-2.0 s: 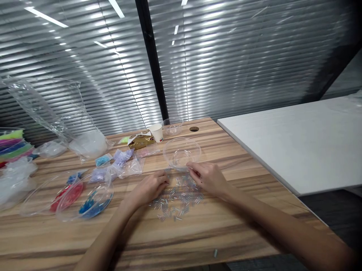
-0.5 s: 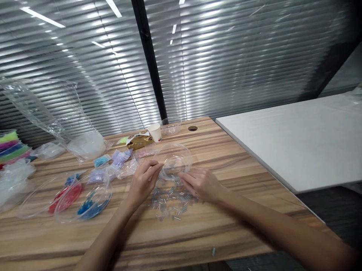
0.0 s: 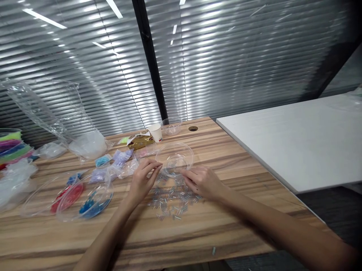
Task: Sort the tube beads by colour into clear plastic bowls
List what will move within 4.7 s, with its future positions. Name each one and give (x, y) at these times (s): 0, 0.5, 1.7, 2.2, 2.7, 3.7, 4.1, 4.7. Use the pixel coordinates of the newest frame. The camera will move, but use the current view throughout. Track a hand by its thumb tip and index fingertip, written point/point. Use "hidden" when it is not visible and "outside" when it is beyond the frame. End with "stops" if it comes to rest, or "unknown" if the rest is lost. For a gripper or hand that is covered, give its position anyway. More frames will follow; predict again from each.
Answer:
left hand: (159, 168)/(163, 166) (160, 169)/(163, 167) (162, 172)/(162, 176) (164, 174)/(164, 177) (168, 178)/(168, 180) (168, 178)/(167, 180) (166, 177)/(166, 178) (163, 173)/(162, 176)

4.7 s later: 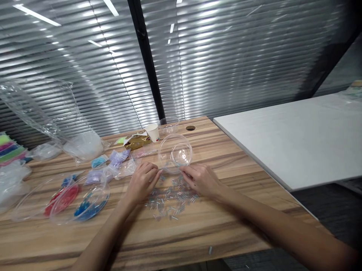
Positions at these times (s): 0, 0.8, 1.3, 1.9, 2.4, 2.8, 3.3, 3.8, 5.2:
clear plastic bowl: (175, 154) (175, 144) (178, 142) (179, 143) (179, 146) (178, 146) (170, 154) (171, 151) (176, 147)
pile of loose tube beads: (170, 199) (170, 199) (170, 199) (170, 199) (170, 199) (167, 188) (169, 184) (170, 176) (169, 185)
left hand: (160, 173)/(159, 176) (186, 218)/(199, 194) (205, 263)/(227, 250) (206, 270)/(228, 268) (205, 266)/(223, 241) (193, 226)/(204, 205) (187, 210)/(196, 195) (177, 194)/(185, 182) (164, 186)/(163, 187)
right hand: (184, 173)/(181, 172) (187, 171)/(179, 163) (188, 167)/(181, 160) (188, 169)/(181, 162) (188, 170)/(180, 163) (188, 170)/(180, 163) (187, 172)/(181, 170) (187, 171)/(181, 167) (189, 166)/(183, 163)

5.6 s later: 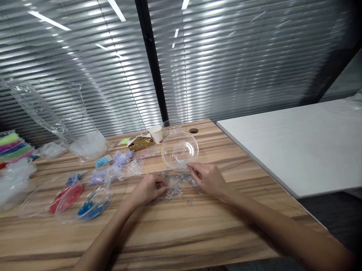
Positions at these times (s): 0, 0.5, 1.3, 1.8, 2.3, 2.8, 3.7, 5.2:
clear plastic bowl: (180, 151) (178, 153) (173, 157) (172, 158) (171, 159) (170, 160) (166, 163) (165, 163)
left hand: (168, 188)/(167, 190) (166, 181)/(166, 186) (158, 168)/(157, 170) (161, 171)/(162, 173) (165, 174)/(165, 176) (167, 176)/(166, 177) (171, 182)/(172, 182) (172, 181)/(172, 181)
right hand: (192, 169)/(186, 166) (191, 171)/(185, 168) (189, 176)/(182, 173) (188, 177)/(182, 174) (187, 180)/(181, 177) (187, 180)/(181, 178) (184, 183)/(179, 181) (185, 183)/(179, 180)

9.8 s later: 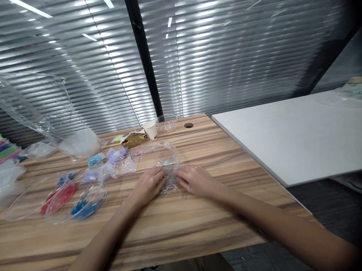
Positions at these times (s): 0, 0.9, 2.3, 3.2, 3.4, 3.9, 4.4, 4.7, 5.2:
clear plastic bowl: (159, 160) (159, 160) (159, 160) (160, 154) (162, 153) (165, 151) (166, 153) (168, 153) (173, 151)
left hand: (167, 178)/(167, 178) (167, 178)/(167, 178) (166, 178)/(166, 179) (165, 180)/(165, 174) (165, 179)/(165, 173) (166, 180)/(166, 172) (158, 171)/(163, 162) (158, 170)/(161, 157) (150, 167)/(155, 161)
right hand: (178, 179)/(172, 176) (178, 180)/(173, 176) (179, 179)/(175, 178) (183, 168)/(177, 165) (184, 167)/(178, 164) (183, 167)/(178, 165) (180, 167)/(178, 167) (181, 165)/(180, 165) (187, 159)/(184, 160)

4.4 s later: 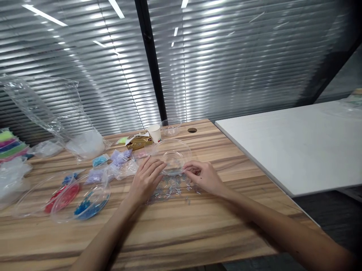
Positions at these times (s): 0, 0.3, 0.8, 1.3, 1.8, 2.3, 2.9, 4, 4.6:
clear plastic bowl: (171, 157) (173, 157) (178, 155) (178, 151) (176, 154) (175, 156) (174, 156) (172, 157) (162, 171)
left hand: (163, 174)/(168, 165) (163, 173)/(166, 160) (154, 170)/(159, 164) (161, 174)/(165, 172) (161, 177)/(167, 176) (156, 180)/(161, 181) (161, 178)/(163, 180) (142, 156)/(159, 159) (160, 168)/(164, 157)
right hand: (184, 171)/(182, 171) (186, 169)/(184, 169) (192, 163)/(189, 164) (192, 164)/(188, 165) (192, 167)/(187, 166) (191, 168)/(186, 167) (190, 169)/(184, 168) (189, 172)/(183, 170) (184, 182)/(178, 182)

